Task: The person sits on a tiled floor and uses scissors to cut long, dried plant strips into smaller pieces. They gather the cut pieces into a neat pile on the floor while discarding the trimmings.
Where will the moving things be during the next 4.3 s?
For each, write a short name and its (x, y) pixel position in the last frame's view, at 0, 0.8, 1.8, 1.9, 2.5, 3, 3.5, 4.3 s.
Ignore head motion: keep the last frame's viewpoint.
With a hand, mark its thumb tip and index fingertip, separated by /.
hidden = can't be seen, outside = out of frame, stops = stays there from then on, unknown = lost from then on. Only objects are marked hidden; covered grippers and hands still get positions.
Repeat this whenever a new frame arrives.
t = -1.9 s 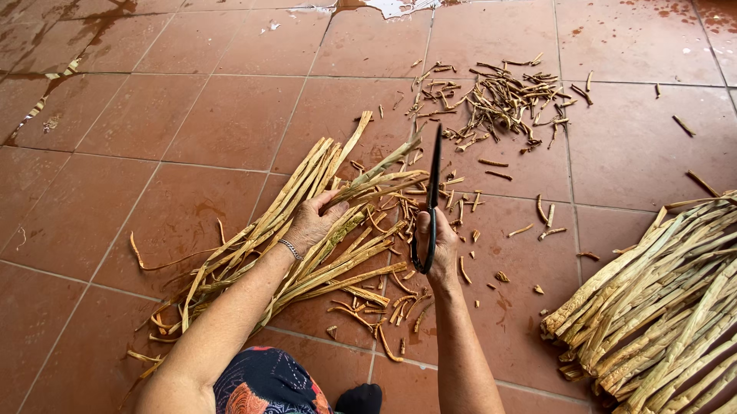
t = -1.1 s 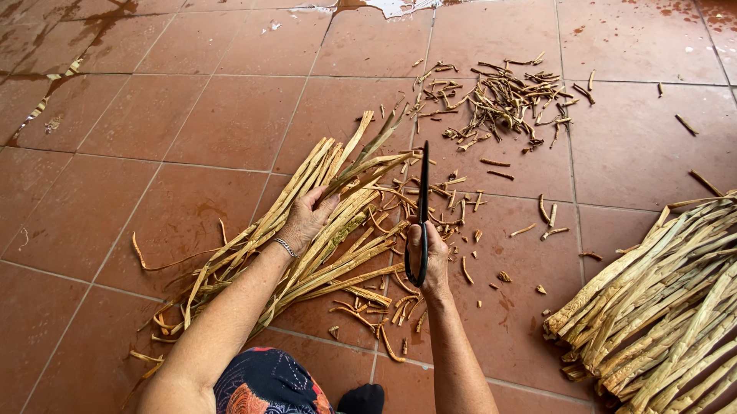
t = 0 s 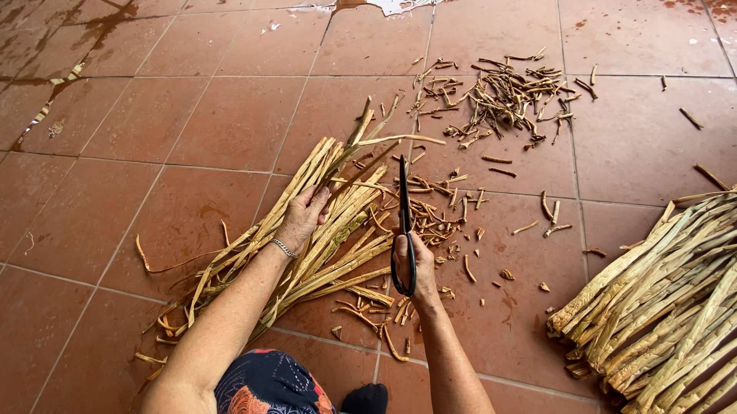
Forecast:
black scissors: (404, 230) (411, 222) (428, 213) (430, 213) (437, 204) (442, 206) (384, 248) (390, 259)
bunch of dried plant strips: (306, 215) (300, 212) (303, 216) (305, 215) (308, 218) (303, 217) (286, 203) (293, 208)
left hand: (327, 190)/(335, 191) (321, 193)/(329, 196) (326, 197)/(333, 199) (328, 198)/(335, 202) (334, 207)/(339, 199) (324, 194)/(330, 200) (293, 176)/(304, 181) (314, 188)/(312, 183)
right hand: (400, 237)/(391, 229) (425, 229)/(396, 220) (445, 217)/(408, 214) (438, 215)/(413, 220) (429, 214)/(439, 198) (433, 213)/(429, 211) (398, 246)/(367, 246) (377, 263)/(391, 260)

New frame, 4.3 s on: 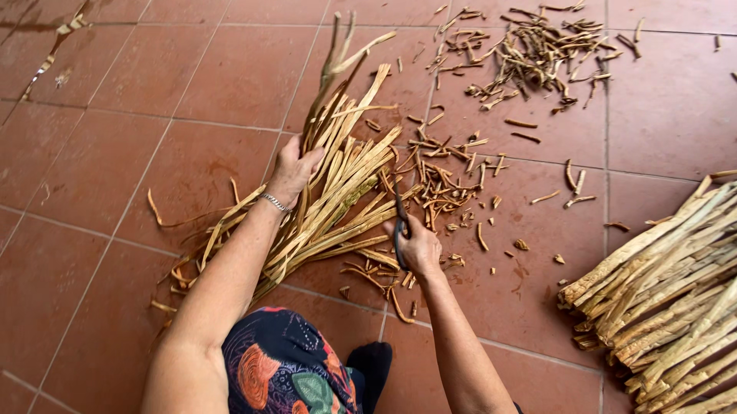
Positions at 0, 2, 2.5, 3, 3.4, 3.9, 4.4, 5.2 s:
black scissors: (401, 223) (381, 250) (381, 250) (381, 250) (381, 250) (376, 241) (386, 232) (385, 258)
bunch of dried plant strips: (302, 167) (732, 210) (716, 254) (736, 269) hidden hidden hidden hidden
left hand: (324, 146)/(322, 141) (600, 301)/(590, 297) (629, 325)/(630, 298) (503, 236)/(498, 222) (347, 216)/(342, 210) (345, 252)/(340, 216) (339, 234)/(339, 230) (307, 193)/(272, 158)
right hand: (388, 227)/(402, 224) outside outside outside unknown

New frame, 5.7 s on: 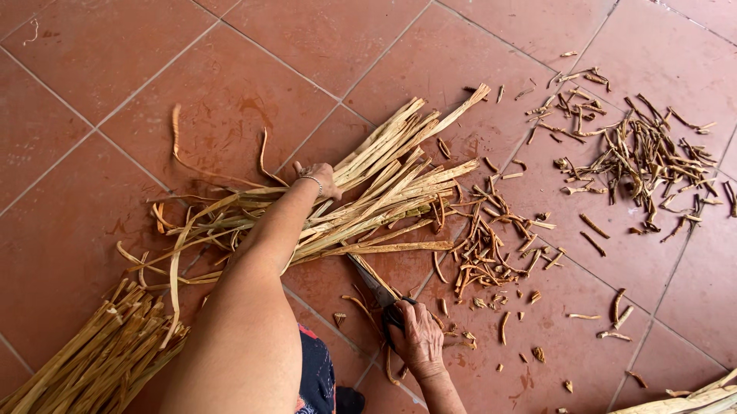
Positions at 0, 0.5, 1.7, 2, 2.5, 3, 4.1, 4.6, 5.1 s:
black scissors: (383, 296) (380, 327) stops
bunch of dried plant strips: (340, 175) (347, 174) (436, 282) (434, 278) (448, 293) (455, 298) (447, 286) (447, 296) (436, 284)
left hand: (340, 199)/(327, 174) (354, 185)/(352, 177) (458, 236)/(458, 234) (473, 201)/(476, 203) (466, 312)/(461, 290) (470, 318)/(471, 305) (481, 319)/(481, 293) (473, 346)/(475, 314) (476, 324)/(471, 293)
right hand: (392, 326)/(399, 303) (399, 303)/(407, 287) (449, 314)/(432, 301) (441, 331)/(436, 299) (512, 326)/(507, 299) (533, 337)/(510, 301) (437, 336)/(454, 293) (437, 345)/(455, 300) (512, 335)/(493, 298)

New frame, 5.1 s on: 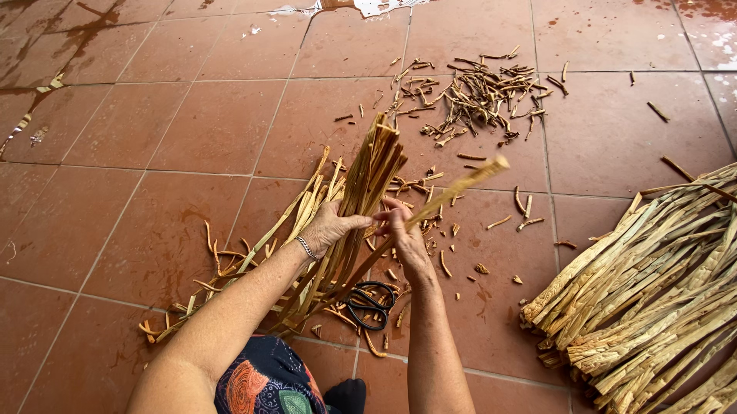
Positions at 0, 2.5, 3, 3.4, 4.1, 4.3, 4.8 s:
bunch of dried plant strips: (351, 224) (251, 88) (277, 229) (335, 244) (334, 239) (333, 231) (311, 217)
left hand: (369, 222)/(364, 209) (175, 27)/(188, 53) (201, 212)/(214, 219) (269, 296)/(277, 320) (357, 250)/(351, 208) (347, 237)/(351, 226) (334, 191)/(336, 200)
right hand: (391, 213)/(381, 204) (347, 228)/(322, 199) (407, 204)/(399, 196) (372, 213)/(368, 215) (351, 223)/(352, 218) (347, 230)/(354, 221) (366, 302)/(364, 288)

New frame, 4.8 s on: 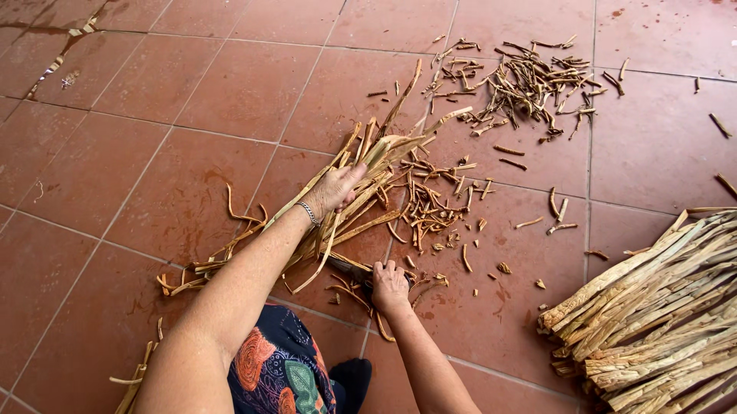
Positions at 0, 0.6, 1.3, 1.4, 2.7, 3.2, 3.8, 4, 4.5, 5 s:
black scissors: (366, 276) (383, 269) (401, 207) (404, 200) (448, 191) (407, 206) (407, 208) (406, 212) (433, 208) (407, 215)
bunch of dried plant strips: (336, 195) (328, 189) (324, 184) (327, 185) (332, 189) (328, 186) (322, 187) (325, 187) (329, 191) (328, 193)
left hand: (363, 172)/(363, 181) (345, 156)/(343, 170) (339, 152)/(342, 160) (344, 154)/(347, 164) (354, 168)/(350, 165) (343, 159)/(349, 164) (335, 156)/(343, 165) (339, 159)/(344, 172) (345, 162)/(351, 176) (343, 162)/(357, 183)
right hand: (380, 286)/(379, 272) (377, 276)/(392, 264) (392, 214)/(398, 201) (391, 210)/(403, 195) (440, 198)/(430, 187) (410, 211)/(398, 198) (406, 212)/(393, 208) (419, 212)/(389, 208) (444, 205)/(415, 205) (427, 202)/(385, 212)

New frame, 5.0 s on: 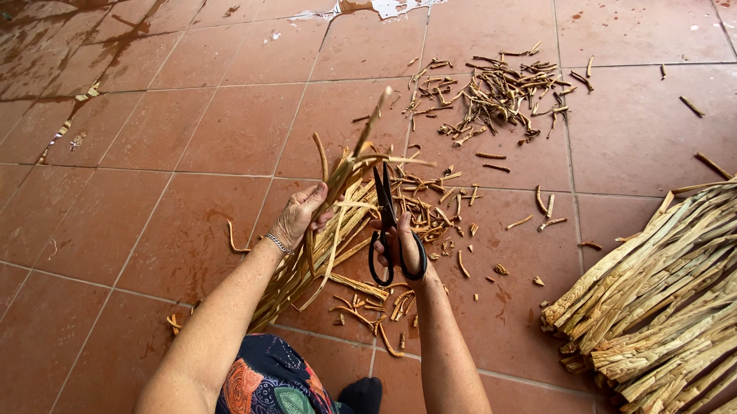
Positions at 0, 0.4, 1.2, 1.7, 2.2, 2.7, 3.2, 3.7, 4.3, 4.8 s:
black scissors: (390, 228) (403, 221) (377, 216) (421, 220) (387, 246) (401, 229) (365, 262) (368, 288) (379, 285) (379, 285)
bunch of dried plant strips: (313, 215) (315, 220) (321, 215) (296, 203) (292, 199) (298, 201) (291, 199) (296, 195) (344, 193) (403, 202)
left hand: (324, 184)/(340, 202) (335, 195)/(346, 211) (346, 199)/(340, 194) (322, 182)/(317, 185) (311, 180)/(305, 193) (317, 186)/(313, 193) (309, 182)/(305, 187) (312, 176)/(305, 181) (371, 197)/(366, 172) (371, 250)/(384, 226)
right hand: (408, 213)/(371, 227) (420, 212)/(388, 222) (365, 231)/(381, 211) (424, 221)/(403, 220) (394, 243)/(377, 239) (405, 228)/(386, 230) (362, 277)/(375, 257) (367, 293)/(386, 284) (305, 261)/(310, 257) (413, 166)/(407, 172)

